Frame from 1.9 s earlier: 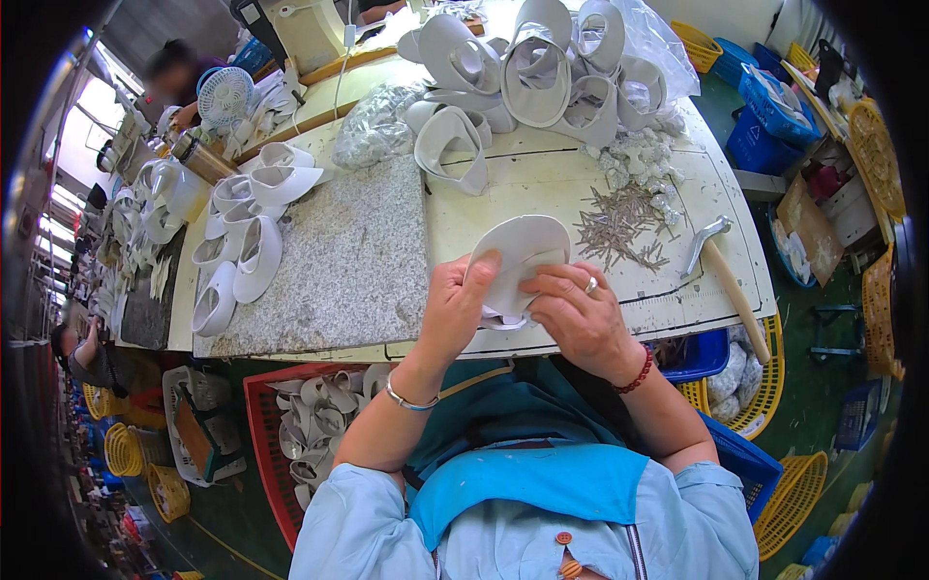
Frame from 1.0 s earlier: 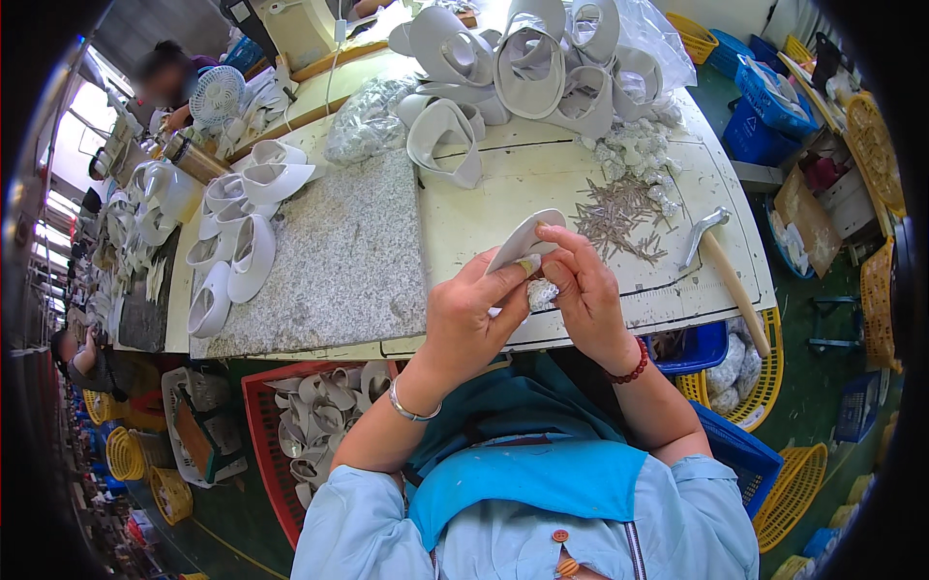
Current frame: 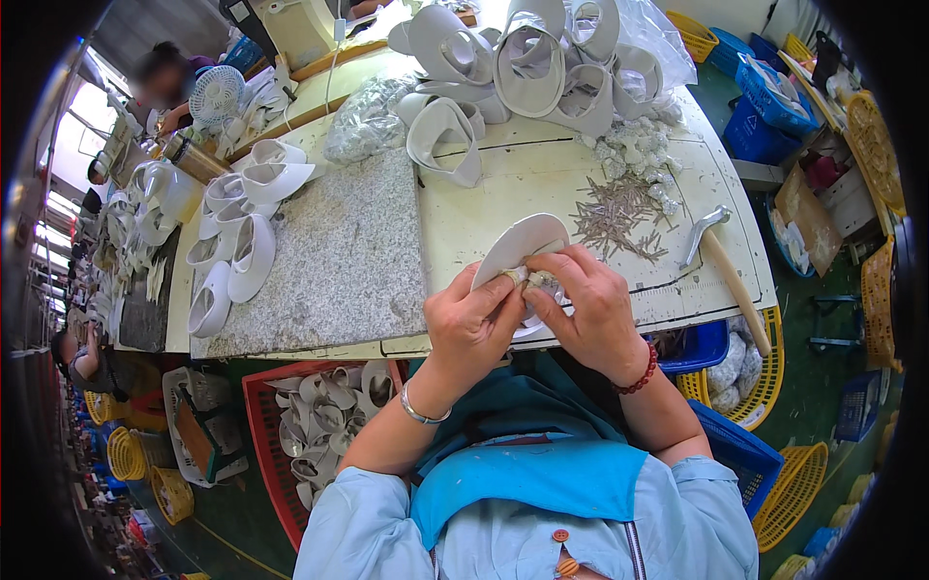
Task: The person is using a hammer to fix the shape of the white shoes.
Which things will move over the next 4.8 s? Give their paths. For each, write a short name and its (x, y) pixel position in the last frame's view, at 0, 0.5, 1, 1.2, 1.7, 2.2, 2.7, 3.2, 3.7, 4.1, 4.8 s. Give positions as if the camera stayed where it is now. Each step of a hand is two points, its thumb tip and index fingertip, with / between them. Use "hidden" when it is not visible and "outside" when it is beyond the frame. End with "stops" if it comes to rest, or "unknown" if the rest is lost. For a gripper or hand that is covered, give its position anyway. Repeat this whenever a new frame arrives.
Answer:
white shoe upper: (525, 258) (531, 261) (525, 266) (528, 263) (537, 259) (548, 262) (559, 261) (551, 249) (556, 248) (546, 247) (548, 261)
small sparkly white bow: (541, 286) (545, 283) (538, 282) (537, 279) (542, 277) (558, 273) (567, 276) (562, 263) (560, 269) (548, 269) (540, 285)
left hand: (521, 291)/(515, 278) (525, 293)/(522, 272) (508, 289)/(510, 271) (508, 290)/(513, 274) (515, 317)/(516, 275) (525, 310)/(525, 265) (540, 319)/(544, 267) (519, 293)/(532, 265) (530, 305)/(537, 272) (515, 303)/(524, 267) (531, 297)/(527, 259)
right hand: (539, 292)/(537, 262) (538, 294)/(539, 266) (534, 284)/(536, 265) (534, 280)/(536, 261) (532, 280)/(538, 259) (535, 273)/(546, 262) (547, 276)/(559, 261) (547, 265)/(557, 249) (545, 271)/(555, 252) (549, 285)/(552, 249) (559, 286)/(554, 269)

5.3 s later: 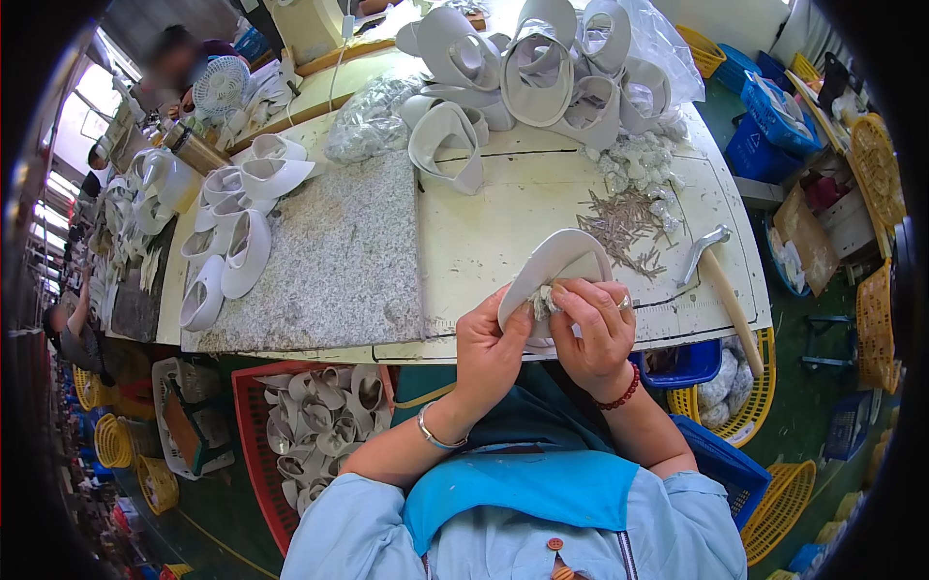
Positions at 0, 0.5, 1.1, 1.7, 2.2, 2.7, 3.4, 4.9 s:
white shoe upper: (553, 278) (559, 284) (564, 285) (562, 302) (561, 307) (558, 315) (548, 324) (380, 268)
small sparkly white bow: (544, 302) (549, 304) (551, 306) (569, 302) (567, 301) hidden hidden hidden
left hand: (528, 306)/(535, 283) (536, 315)/(541, 287) (537, 316)/(545, 283) (561, 321)/(555, 283) (556, 315)/(556, 293) (543, 329)/(548, 299) (536, 324)/(537, 300) (388, 320)/(385, 302)
right hand: (557, 304)/(558, 290) (564, 306)/(565, 295) (570, 303)/(566, 294) (579, 298)/(613, 248) (566, 310)/(596, 271) (565, 316)/(584, 292) (551, 316)/(571, 306) (400, 289)/(409, 284)

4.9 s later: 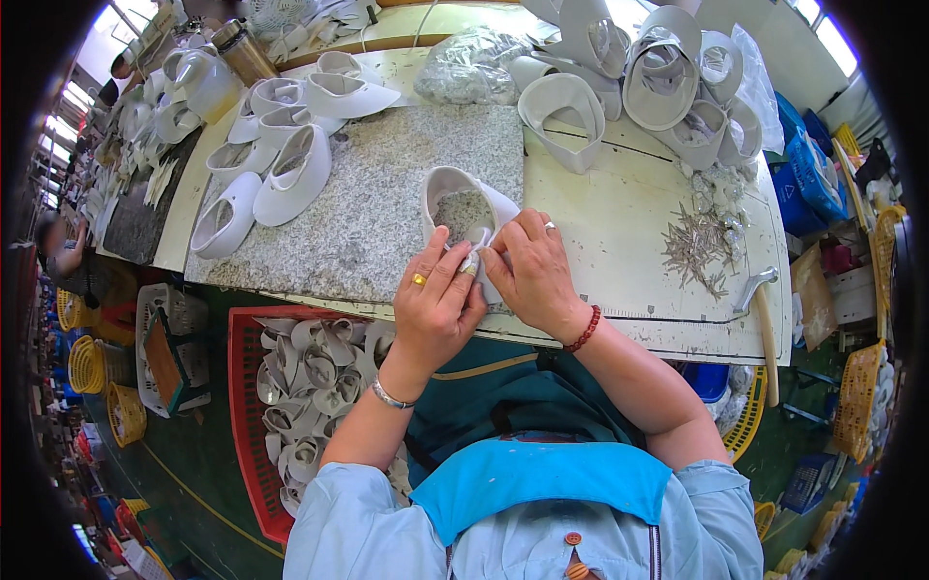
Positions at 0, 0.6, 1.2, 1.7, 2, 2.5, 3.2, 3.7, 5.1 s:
hammer with wooden handle: (764, 319) (764, 319) (764, 312) (685, 275) (573, 255) (557, 246) (557, 235) (561, 216) (562, 272)
left hand: (469, 284)/(471, 264) (475, 284)/(472, 254) (494, 301)/(471, 251) (517, 308)/(483, 247) (499, 293)/(478, 248) (490, 291)/(478, 253) stops
right hand: (489, 253)/(502, 249) (549, 253)/(553, 242) (762, 310)/(768, 302) (682, 279)/(667, 279) (574, 263)/(576, 255) (557, 261)/(571, 253) (561, 248)/(575, 249) (565, 236)/(584, 235) (562, 270)/(566, 255)

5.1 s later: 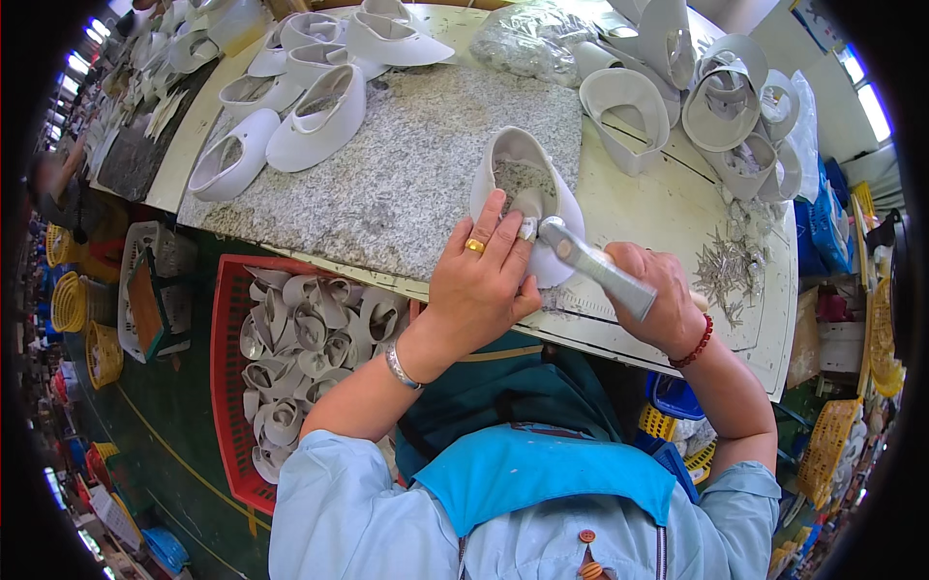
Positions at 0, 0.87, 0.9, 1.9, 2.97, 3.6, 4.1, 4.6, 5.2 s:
white shoe upper: (525, 203) (526, 205) (526, 204) (529, 201) (529, 204) (539, 193) (380, 60) (382, 75) (382, 75)
white shoe upper: (624, 119) (624, 119) (624, 119) (624, 119) (624, 119) (624, 119) (624, 119) (631, 115) (607, 203)
hammer with wooden handle: (605, 275) (607, 251) (608, 247) (613, 257) (634, 229) (655, 259) (773, 354) (761, 343) (771, 360)
left hand: (522, 279)/(520, 241) (527, 282)/(520, 244) (527, 281)/(520, 243) (516, 276)/(530, 232) (525, 274)/(516, 215) (520, 252)/(523, 198) (456, 123)/(437, 90) (624, 173)/(627, 144) (578, 263)/(589, 227)
right hand: (602, 272)/(608, 258) (607, 259)/(606, 248) (605, 259)/(605, 248) (609, 272)/(612, 268) (600, 252)/(609, 239) (646, 276)/(647, 275) (769, 351)/(767, 350) (764, 344)/(770, 337) (726, 312)/(736, 301)

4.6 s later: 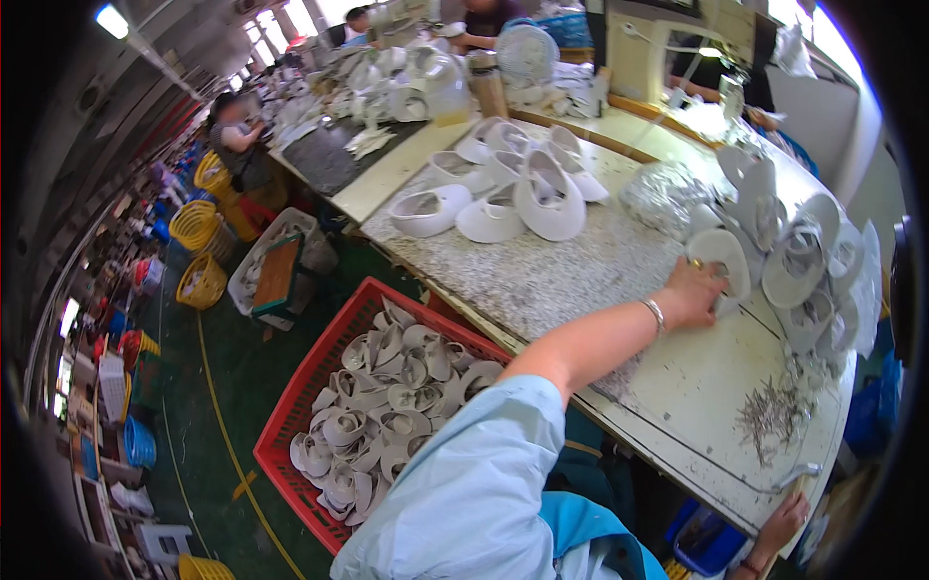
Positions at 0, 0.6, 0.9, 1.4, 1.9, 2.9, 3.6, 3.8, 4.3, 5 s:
white shoe upper: (718, 267) (677, 329) stops
small sparkly white bow: hidden hidden hidden hidden (771, 363) (740, 405) (738, 414) (735, 417) (732, 418) (737, 429)
left hand: (706, 317)/(714, 294) (647, 375)/(663, 349) (706, 394)/(727, 364) (778, 372)/(778, 361) (773, 364)/(772, 358) (738, 402)/(742, 402) (737, 409)/(737, 411) (733, 410)/(734, 418) (733, 415)/(733, 423) (733, 438)/(732, 430)
right hand: (795, 498)/(803, 493) (763, 452)/(774, 444) (761, 424)/(763, 428) (763, 426)/(765, 427) (767, 427)/(770, 423) (741, 426)/(738, 424) (740, 430)/(748, 423) (737, 431)/(746, 421) (737, 433)/(739, 422) (743, 437)/(743, 431)

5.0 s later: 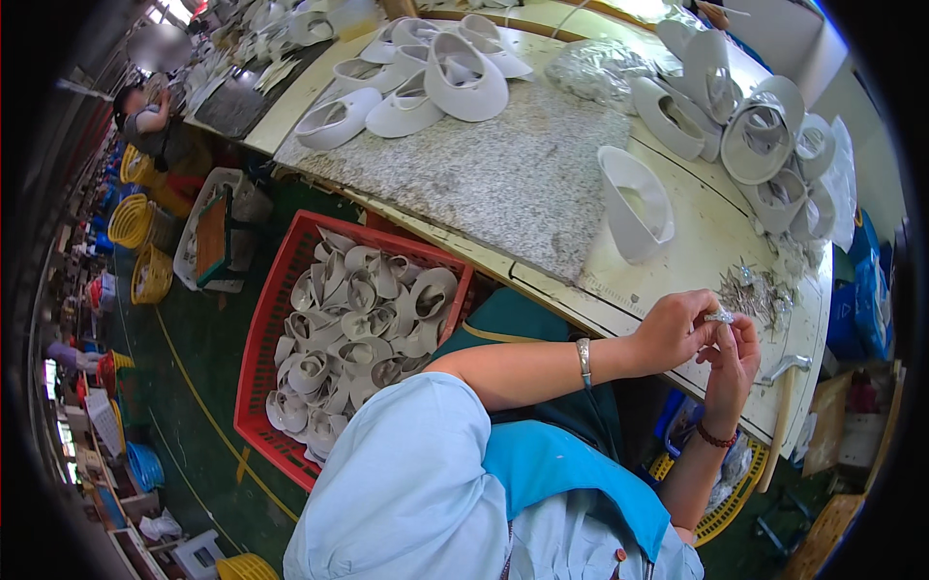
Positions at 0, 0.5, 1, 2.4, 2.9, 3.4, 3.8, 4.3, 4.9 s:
white shoe upper: (636, 204) (636, 204) (636, 204) (656, 286) (669, 302) (672, 304) (672, 305) (673, 316) (672, 320)
small sparkly white bow: (718, 316) (719, 315) (680, 292) (711, 279) (679, 347) (693, 314) (671, 312) (673, 329) (667, 334)
left hand: (716, 327)/(713, 317) (712, 319)/(705, 312) (678, 286)/(678, 290) (662, 255)/(662, 271) (661, 282)/(670, 282) (666, 302)/(682, 263) (662, 311)/(669, 297) (660, 320)/(678, 293) (657, 321)/(674, 299)
right hand: (727, 326)/(725, 319) (723, 319)/(722, 315) (691, 299)/(695, 295) (709, 294)/(724, 273) (666, 337)/(678, 318) (705, 323)/(691, 301) (680, 331)/(687, 312) (673, 336)/(696, 322) (672, 344)/(694, 333)

